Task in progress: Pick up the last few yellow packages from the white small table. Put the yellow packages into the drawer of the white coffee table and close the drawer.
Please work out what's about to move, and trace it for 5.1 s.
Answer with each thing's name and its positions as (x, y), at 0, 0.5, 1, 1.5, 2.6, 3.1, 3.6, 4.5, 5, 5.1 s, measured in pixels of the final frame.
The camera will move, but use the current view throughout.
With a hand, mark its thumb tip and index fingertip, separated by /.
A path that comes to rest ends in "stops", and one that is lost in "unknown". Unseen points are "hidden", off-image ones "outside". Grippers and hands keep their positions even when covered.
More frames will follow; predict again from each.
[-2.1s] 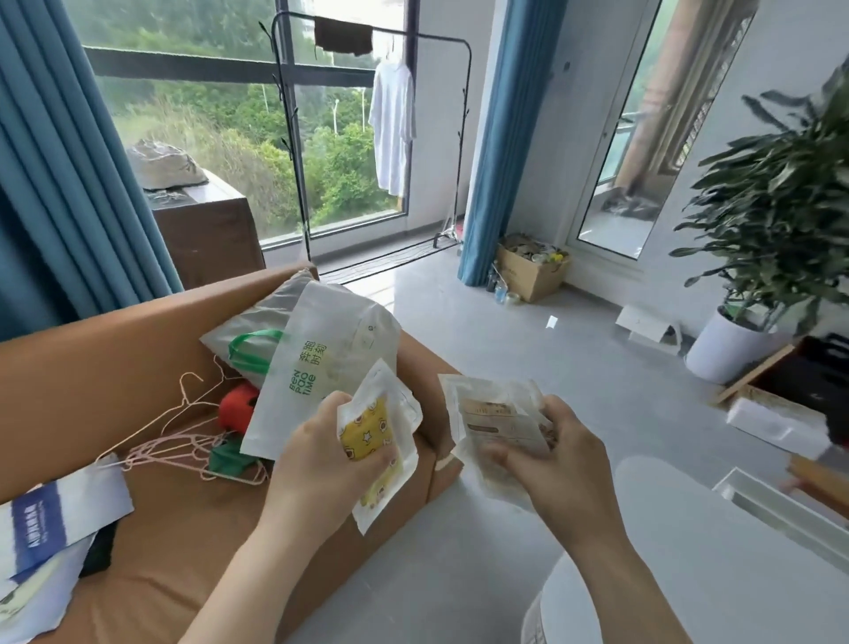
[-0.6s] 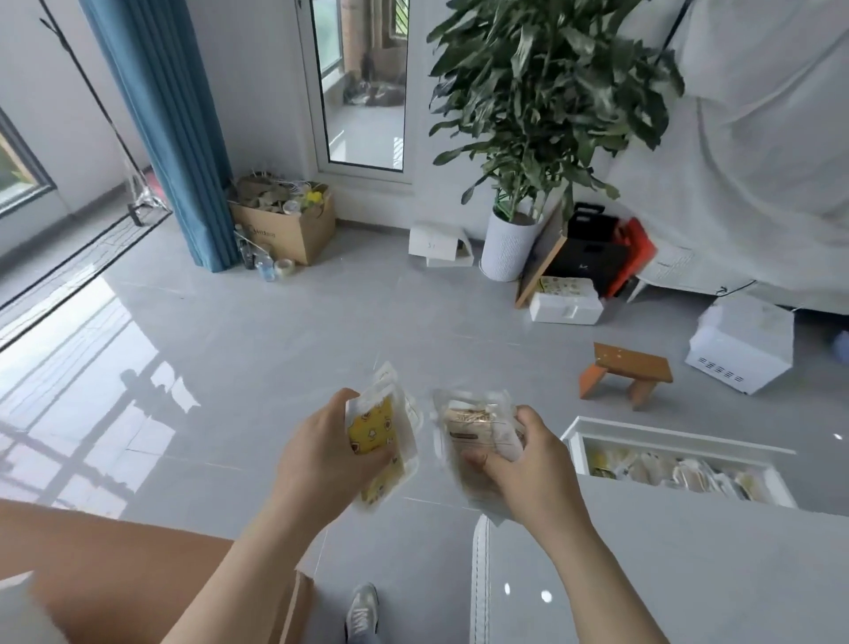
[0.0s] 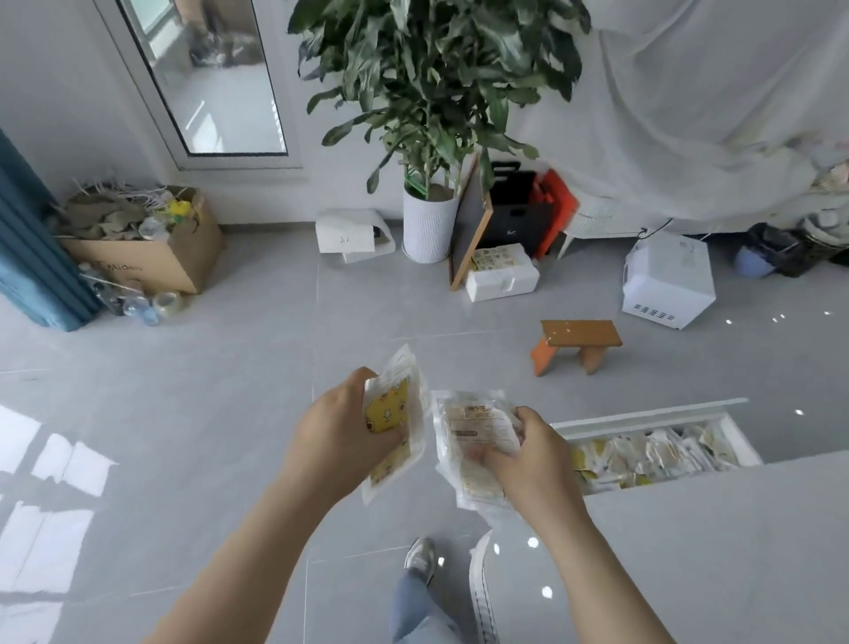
bunch of yellow patterned packages: (393, 420) (466, 263) (504, 177) (594, 157) (783, 130) outside outside outside (781, 414) (773, 417)
bunch of packages with beige printed backs: (475, 441) (519, 330) (532, 274) (594, 264) (719, 273) (782, 334) (815, 371) (745, 413) (696, 452) (692, 457)
left hand: (400, 423)/(382, 381) (462, 287)/(454, 259) (496, 222)/(498, 203) (567, 222)/(570, 205) (719, 225)/(731, 220) (806, 278)/(819, 276) outside (785, 403)/(799, 417) (723, 436)/(734, 440) (718, 438)/(728, 441)
right hand: (471, 446)/(493, 427) (520, 320)/(535, 319) (533, 270)/(546, 277) (590, 259)/(602, 269) (716, 273)/(728, 279) (780, 334)/(791, 346) (817, 369)/(815, 383) (740, 408)/(738, 420) (694, 449)/(692, 463) (693, 454)/(691, 474)

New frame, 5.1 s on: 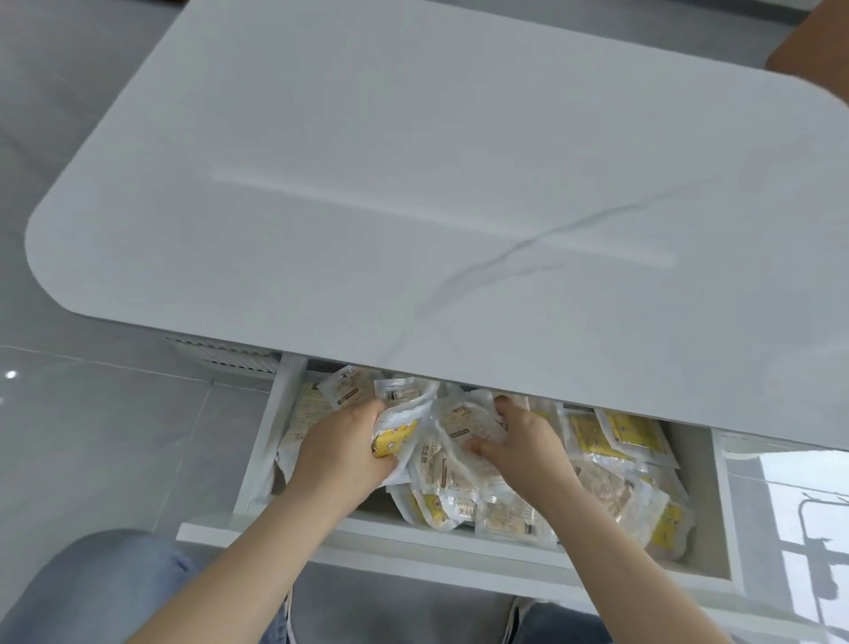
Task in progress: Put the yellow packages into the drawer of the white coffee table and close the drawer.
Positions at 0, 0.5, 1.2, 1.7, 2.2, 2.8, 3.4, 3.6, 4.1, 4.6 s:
bunch of yellow patterned packages: (401, 425) (382, 488) outside outside outside outside hidden hidden hidden hidden
bunch of packages with beige printed backs: (468, 433) (459, 425) (462, 458) (467, 495) (467, 495) (467, 495) (467, 495) hidden hidden hidden
white coffee table drawer: (484, 502) (484, 502) (484, 502) (484, 502) (496, 516) (502, 494) (500, 452) (499, 437) (489, 415) (492, 418)
left hand: (395, 448)/(385, 432) (384, 460)/(373, 436) (402, 506)/(377, 472) (346, 451)/(344, 470) (363, 468)/(358, 432) (421, 448)/(377, 351) (421, 495)/(383, 350) (419, 492)/(381, 350) (416, 476)/(381, 350) (401, 454)/(382, 348)
right hand: (468, 437)/(486, 403) (450, 412)/(470, 375) (469, 477)/(494, 421) (458, 592)/(477, 502) (465, 583)/(477, 499) (474, 521)/(516, 430) (483, 435)/(522, 363) (491, 414)/(517, 367) (498, 392)/(523, 377) (491, 413)/(517, 373)

